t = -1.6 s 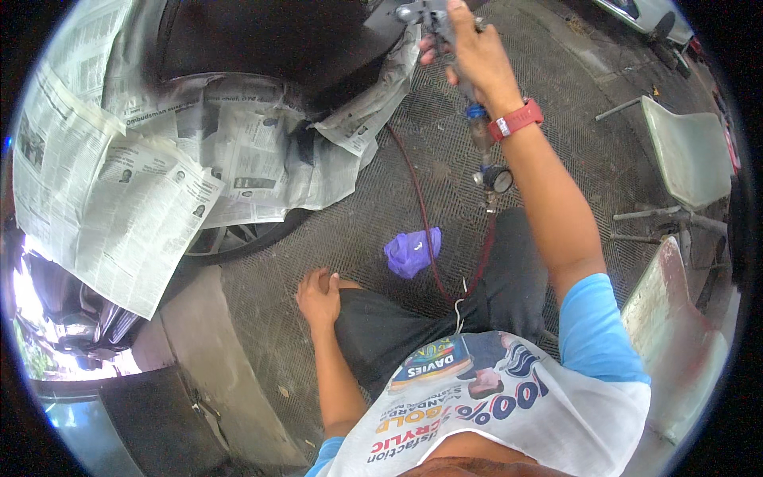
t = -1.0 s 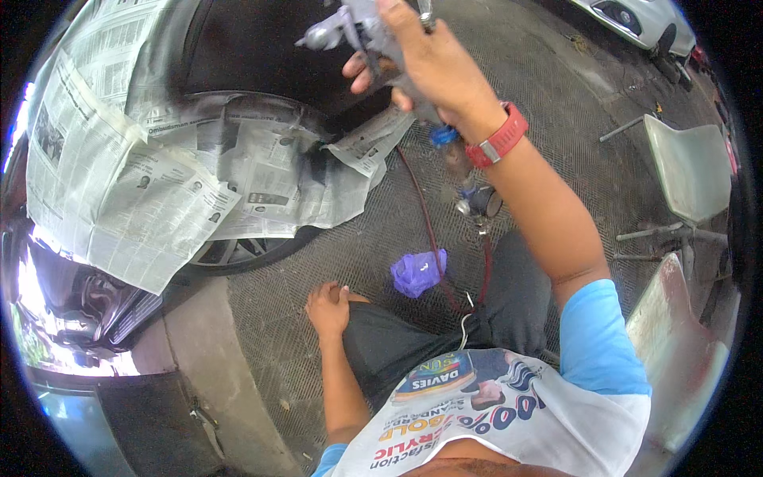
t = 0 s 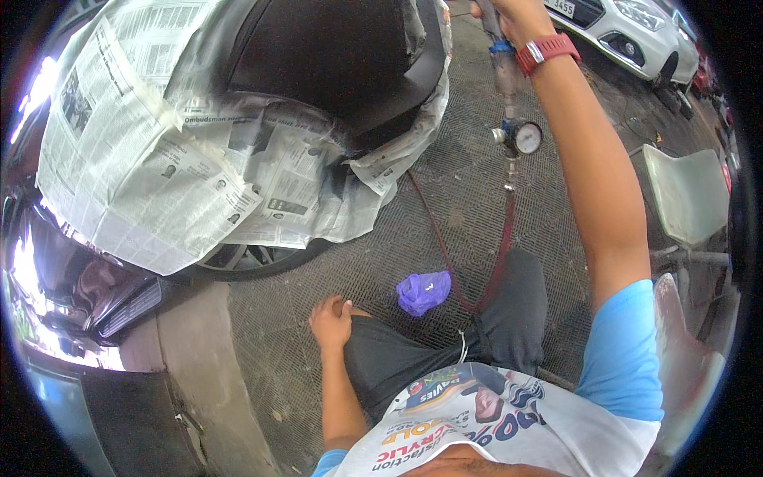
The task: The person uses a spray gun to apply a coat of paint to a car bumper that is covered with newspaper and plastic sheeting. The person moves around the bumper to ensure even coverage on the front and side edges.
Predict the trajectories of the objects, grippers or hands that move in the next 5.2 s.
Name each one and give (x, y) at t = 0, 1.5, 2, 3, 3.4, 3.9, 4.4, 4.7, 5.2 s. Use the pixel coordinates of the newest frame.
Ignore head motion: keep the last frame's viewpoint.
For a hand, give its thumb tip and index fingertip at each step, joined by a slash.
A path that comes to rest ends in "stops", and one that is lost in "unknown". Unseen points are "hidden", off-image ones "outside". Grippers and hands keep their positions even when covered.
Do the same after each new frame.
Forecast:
paint spray gun with white-lidded cup: (498, 42) (449, 155) (481, 149) (448, 140) (499, 50) (490, 28) (493, 90) (488, 94) (485, 119)
left hand: (348, 304)/(337, 298) (355, 304)/(344, 298) (353, 308)/(343, 301) (378, 347)/(360, 339) (396, 422)/(378, 412) (578, 332)/(545, 353) (574, 332)/(543, 358) (590, 333)/(559, 363) (599, 326)/(571, 355)
right hand: outside (444, 181)/(429, 169) (463, 172)/(463, 154) (435, 160)/(428, 151) (488, 58)/(477, 62) (489, 32)/(480, 40) (513, 94)/(495, 101) (501, 101)/(491, 105) (502, 128)/(490, 128)

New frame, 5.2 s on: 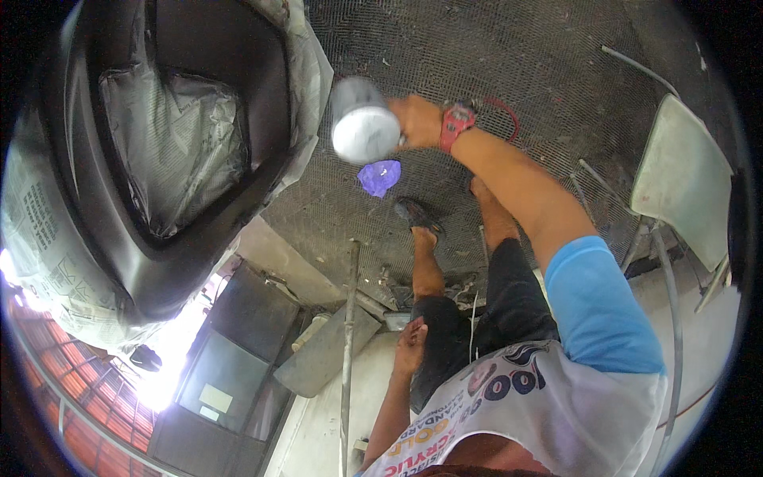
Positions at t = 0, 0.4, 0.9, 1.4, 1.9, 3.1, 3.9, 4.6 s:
paint spray gun with white-lidded cup: (365, 124) (343, 153) outside outside hidden hidden hidden hidden
left hand: (424, 327)/(420, 320) (424, 324)/(420, 316) (426, 316)/(421, 308) (413, 295)/(409, 286) (364, 242)/(365, 233) (514, 234)/(507, 229) (525, 212)/(520, 207) (529, 209)/(525, 205)
right hand: (383, 151)/(375, 130) (370, 178)/(356, 152) (307, 44)/(310, 26) outside outside unknown

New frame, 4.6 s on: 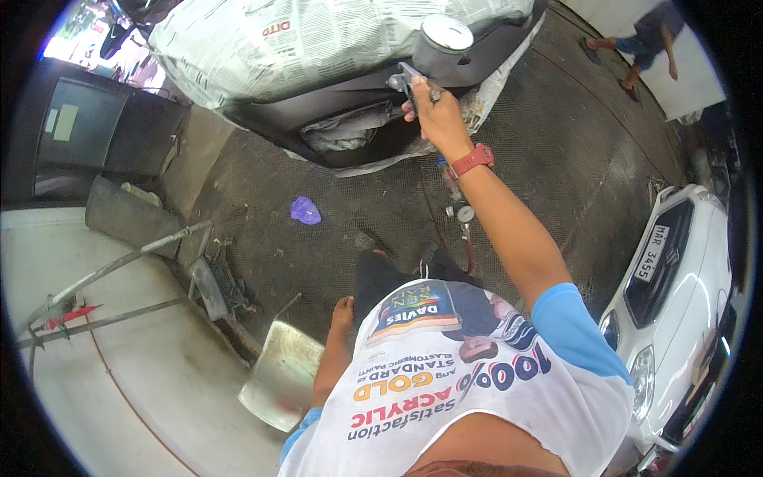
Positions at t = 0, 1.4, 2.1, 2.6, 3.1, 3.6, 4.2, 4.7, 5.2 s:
paint spray gun with white-lidded cup: (430, 64) (389, 152) (532, 51) (559, 27) (547, 44) (565, 38) (533, 92) (543, 74) (574, 30)
left hand: (351, 297)/(349, 297) (322, 255)/(322, 257) (408, 278)/(403, 277) (404, 249)/(398, 253) (420, 243)/(413, 249) (481, 274)/(476, 278) (499, 277)/(492, 281) (502, 283)/(492, 289) (495, 273)/(486, 279)
right hand: (408, 80)/(401, 90) (382, 183)/(383, 160) (534, 62)/(516, 77) (554, 31)/(544, 45) (550, 56)/(538, 65) (561, 48)/(554, 61) (538, 118)/(528, 107) (544, 94)/(535, 85) (575, 32)/(567, 37)

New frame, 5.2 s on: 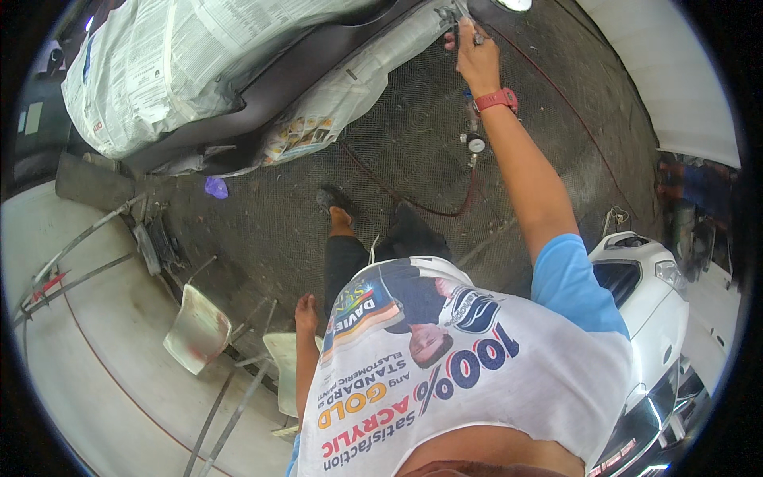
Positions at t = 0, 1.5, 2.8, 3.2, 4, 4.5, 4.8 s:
paint spray gun with white-lidded cup: (465, 17) outside outside outside (491, 15) (434, 90) (478, 129)
left hand: (313, 295)/(311, 295) (318, 300)/(316, 299) (407, 263)/(407, 265) (412, 246)/(404, 249) (431, 258)/(423, 261) (435, 263)/(427, 265) (427, 255)/(420, 255)
right hand: (458, 22)/(453, 28) outside outside outside (485, 37)/(478, 28) (452, 118)/(440, 107) (486, 156)/(479, 145)

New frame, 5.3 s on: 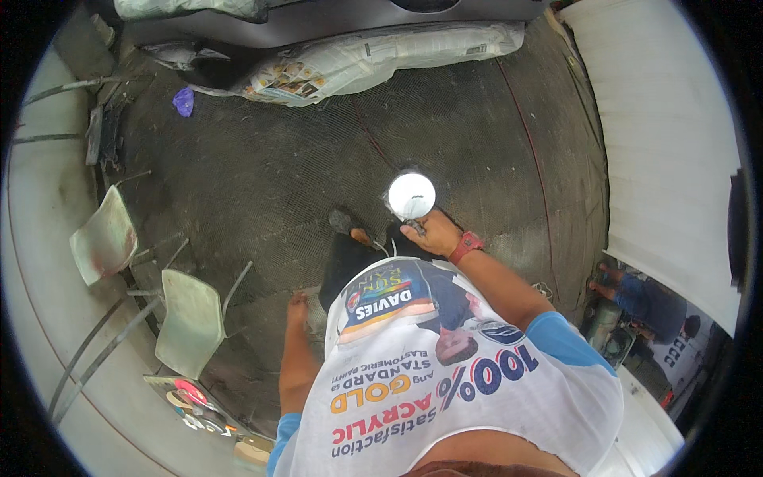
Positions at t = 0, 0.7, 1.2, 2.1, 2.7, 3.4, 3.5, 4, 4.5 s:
paint spray gun with white-lidded cup: (410, 200) (416, 184) (425, 158) (380, 202) (434, 136) (435, 41) (453, 40) (445, 22) (302, 21)
left hand: (303, 293)/(301, 292) (343, 265)/(336, 264) (354, 253)/(347, 254) (277, 272)/(278, 276) (290, 237)/(287, 237) (282, 238)/(281, 237) (279, 242)/(278, 240) (279, 251)/(278, 250) (272, 259)/(270, 257)
right hand: (403, 231)/(402, 218) (418, 210)/(413, 195) (424, 180)/(423, 174) (361, 219)/(367, 214) (417, 150)/(418, 139) (442, 42)/(412, 51) (457, 39)/(433, 49) (445, 23)/(429, 35) (305, 8)/(300, 28)

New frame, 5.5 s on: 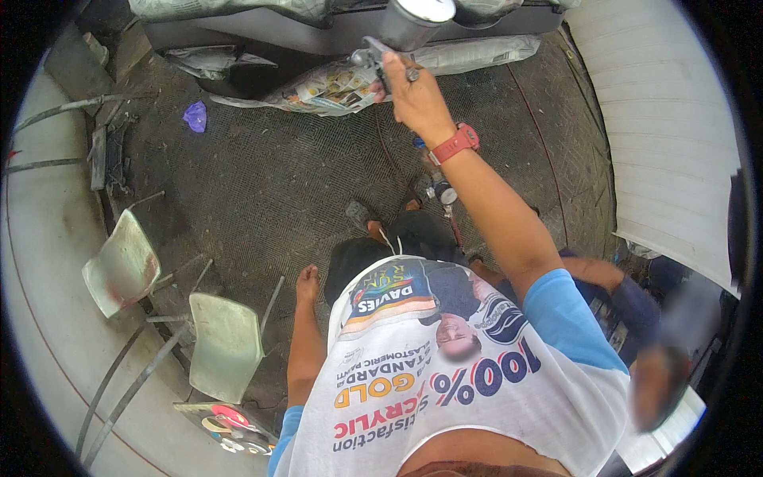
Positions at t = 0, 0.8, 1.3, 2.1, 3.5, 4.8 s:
paint spray gun with white-lidded cup: (397, 42) (462, 78) (433, 50) (373, 62) (212, 14) (428, 159)
left hand: (314, 268)/(313, 266) (319, 265)/(316, 265) (307, 253)/(304, 253) (239, 244)/(241, 243) (233, 231)/(236, 231) (352, 327)/(354, 323)
right hand: (389, 55)/(380, 61) (456, 93)/(445, 89) (425, 59)/(408, 68) (357, 66)/(351, 80) (206, 32)/(222, 38) (419, 191)/(416, 165)

